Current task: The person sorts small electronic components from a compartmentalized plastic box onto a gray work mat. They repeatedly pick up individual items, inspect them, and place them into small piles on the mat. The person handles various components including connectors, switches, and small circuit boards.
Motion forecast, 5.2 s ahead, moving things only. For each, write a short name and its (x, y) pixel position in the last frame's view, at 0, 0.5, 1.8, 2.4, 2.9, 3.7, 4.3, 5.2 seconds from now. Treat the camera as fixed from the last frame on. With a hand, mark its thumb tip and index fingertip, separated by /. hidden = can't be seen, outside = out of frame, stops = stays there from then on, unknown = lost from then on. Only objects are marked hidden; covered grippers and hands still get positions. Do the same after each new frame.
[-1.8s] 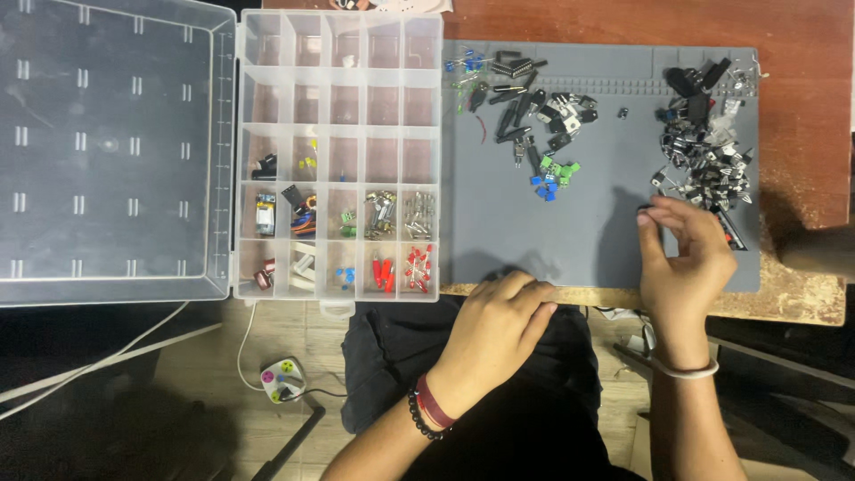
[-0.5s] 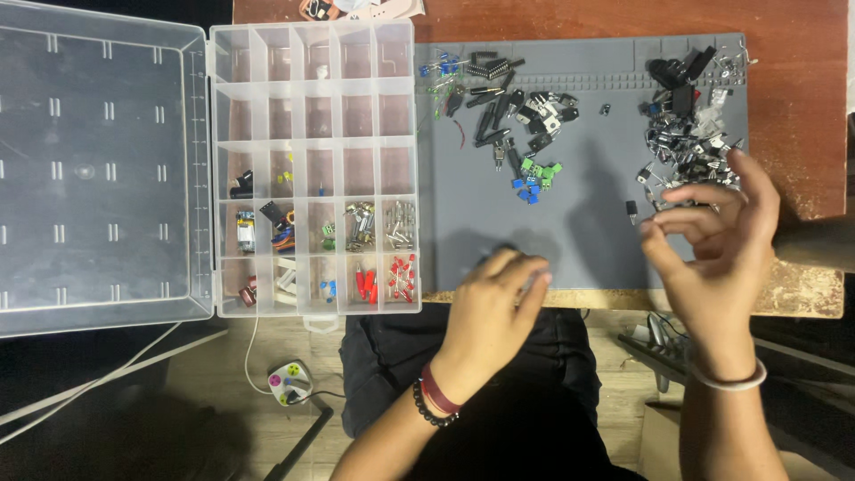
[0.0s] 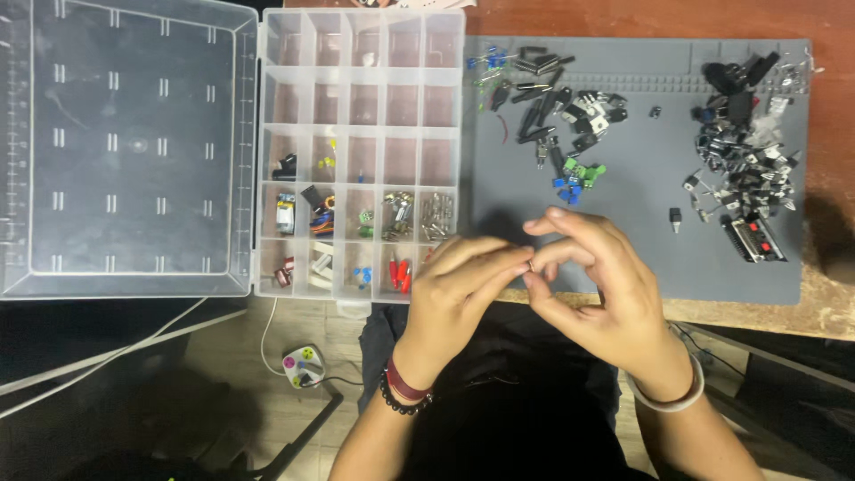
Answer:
tiny component with thin wire leads: (529, 263) (479, 256) (493, 269) (497, 261) (489, 277) (485, 294) (487, 280) (486, 276)
left hand: (514, 268)/(526, 253) (470, 253)/(470, 253) (485, 274)/(485, 273) (482, 263)/(485, 252) (478, 279)/(487, 278) (481, 280)/(494, 273) (479, 276)/(488, 258) (472, 282)/(475, 280)
right hand: (529, 274)/(551, 214) (484, 268)/(476, 243) (503, 269)/(499, 262) (510, 255)/(504, 256) (502, 280)/(494, 289) (494, 283)/(480, 279) (495, 295)/(489, 303) (511, 270)/(491, 269)

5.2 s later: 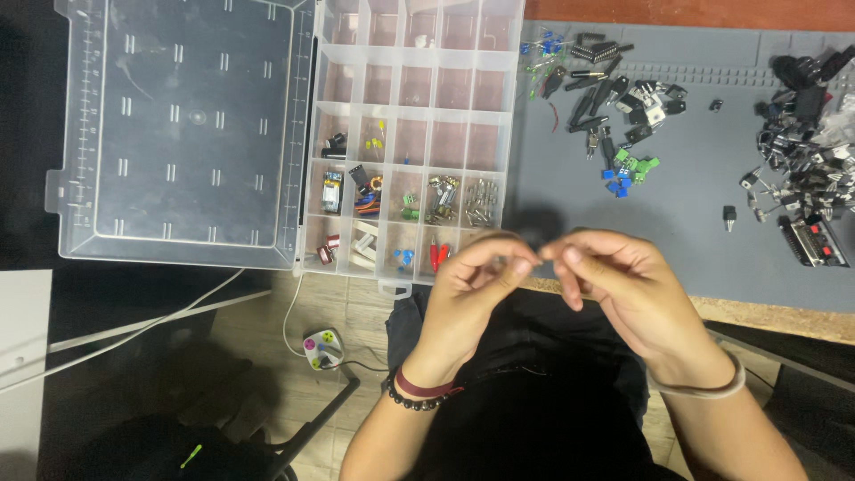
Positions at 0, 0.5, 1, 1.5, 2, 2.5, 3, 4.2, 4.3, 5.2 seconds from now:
tiny component with thin wire leads: (541, 259) (549, 269) (547, 275) (555, 276) (530, 275) (539, 266) (507, 262) hidden hidden hidden
left hand: (529, 263)/(532, 261) (548, 266)/(550, 252) (551, 266)/(557, 253) (555, 264)/(557, 262) (514, 258)/(520, 238) (546, 271)/(542, 250) (495, 267)/(497, 250) (419, 152)/(421, 149) (410, 151)/(412, 157) (514, 243)/(523, 214)
right hand: (565, 255)/(543, 253) (548, 259)/(538, 265) (557, 278)/(553, 286) (562, 271)/(549, 280) (557, 264)/(537, 269) (542, 263)/(522, 257) (521, 259)/(505, 260) (542, 239)/(541, 243) (541, 239)/(540, 243) (533, 240)/(533, 242)

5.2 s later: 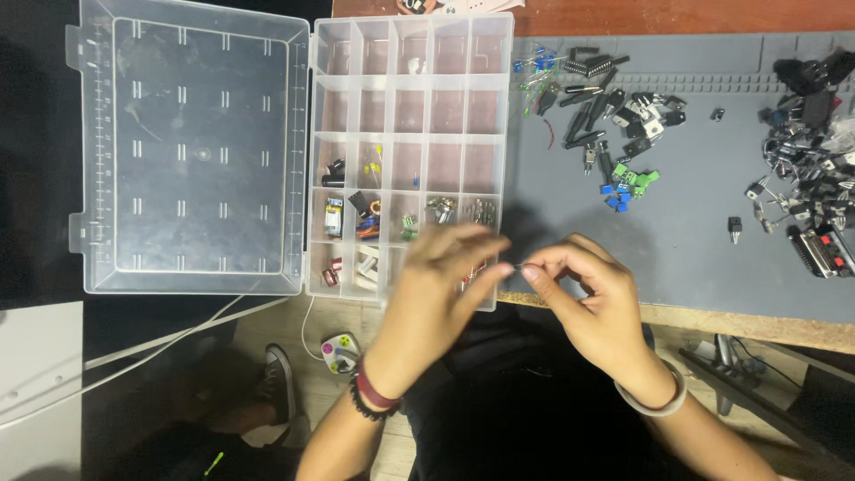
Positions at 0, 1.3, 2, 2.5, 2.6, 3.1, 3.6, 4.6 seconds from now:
transistor with metal tab: (753, 191) (753, 191) (753, 191) (753, 191) (753, 191) (719, 199) (681, 207) (582, 275)
blue terminal block: (621, 207) (621, 207) (626, 210) (651, 208) (651, 212) (644, 215) stops
left hand: (508, 275)/(515, 246) (488, 242)/(498, 231) (609, 303)/(622, 299) (615, 315)/(626, 313) (614, 314)/(625, 311) (601, 314)/(615, 308) (599, 297)/(600, 265) (572, 265)/(580, 266)
right hand: (528, 267)/(528, 269) (674, 240)/(666, 245) (631, 217)/(629, 203) (663, 214)/(663, 210) (662, 215)/(665, 212) (747, 200)/(761, 181) (685, 218)/(699, 208) (591, 286)/(589, 276)

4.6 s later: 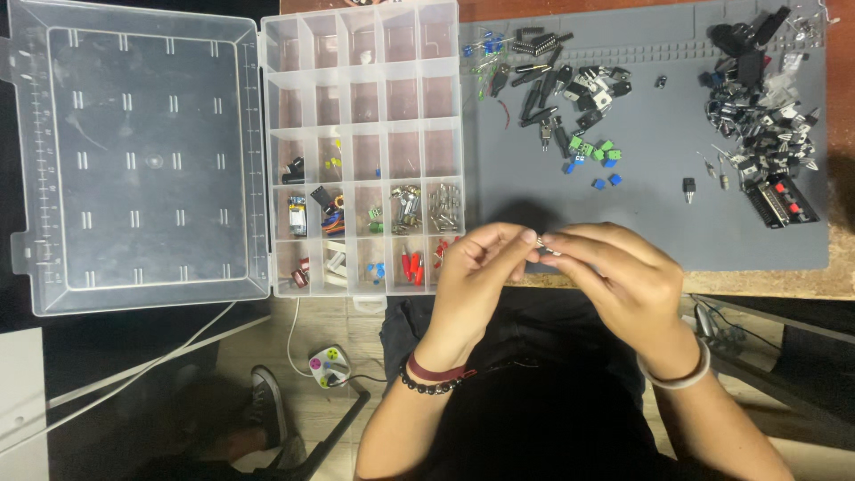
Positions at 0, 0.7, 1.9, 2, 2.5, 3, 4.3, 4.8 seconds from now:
black three-legged transistor: (689, 187) (689, 187) (689, 187) (689, 187) (689, 187) (689, 187) (624, 196) (565, 219)
transistor with metal tab: (544, 246) (560, 259) (551, 255) (553, 263) (545, 243) hidden (447, 149) (447, 149)
left hand: (532, 235)/(540, 237) (541, 256)/(558, 248) (544, 255)/(544, 253) (542, 262)/(544, 258) (543, 237)/(543, 232) (437, 147)/(433, 140) (569, 229)/(570, 192) (563, 227)/(560, 218)
right hand: (550, 252)/(546, 242) (565, 259)/(560, 251) (555, 255)/(553, 253) (553, 264)/(552, 267) (560, 256)/(540, 267) (598, 260)/(587, 262) (625, 199)/(631, 193) (570, 214)/(569, 221)

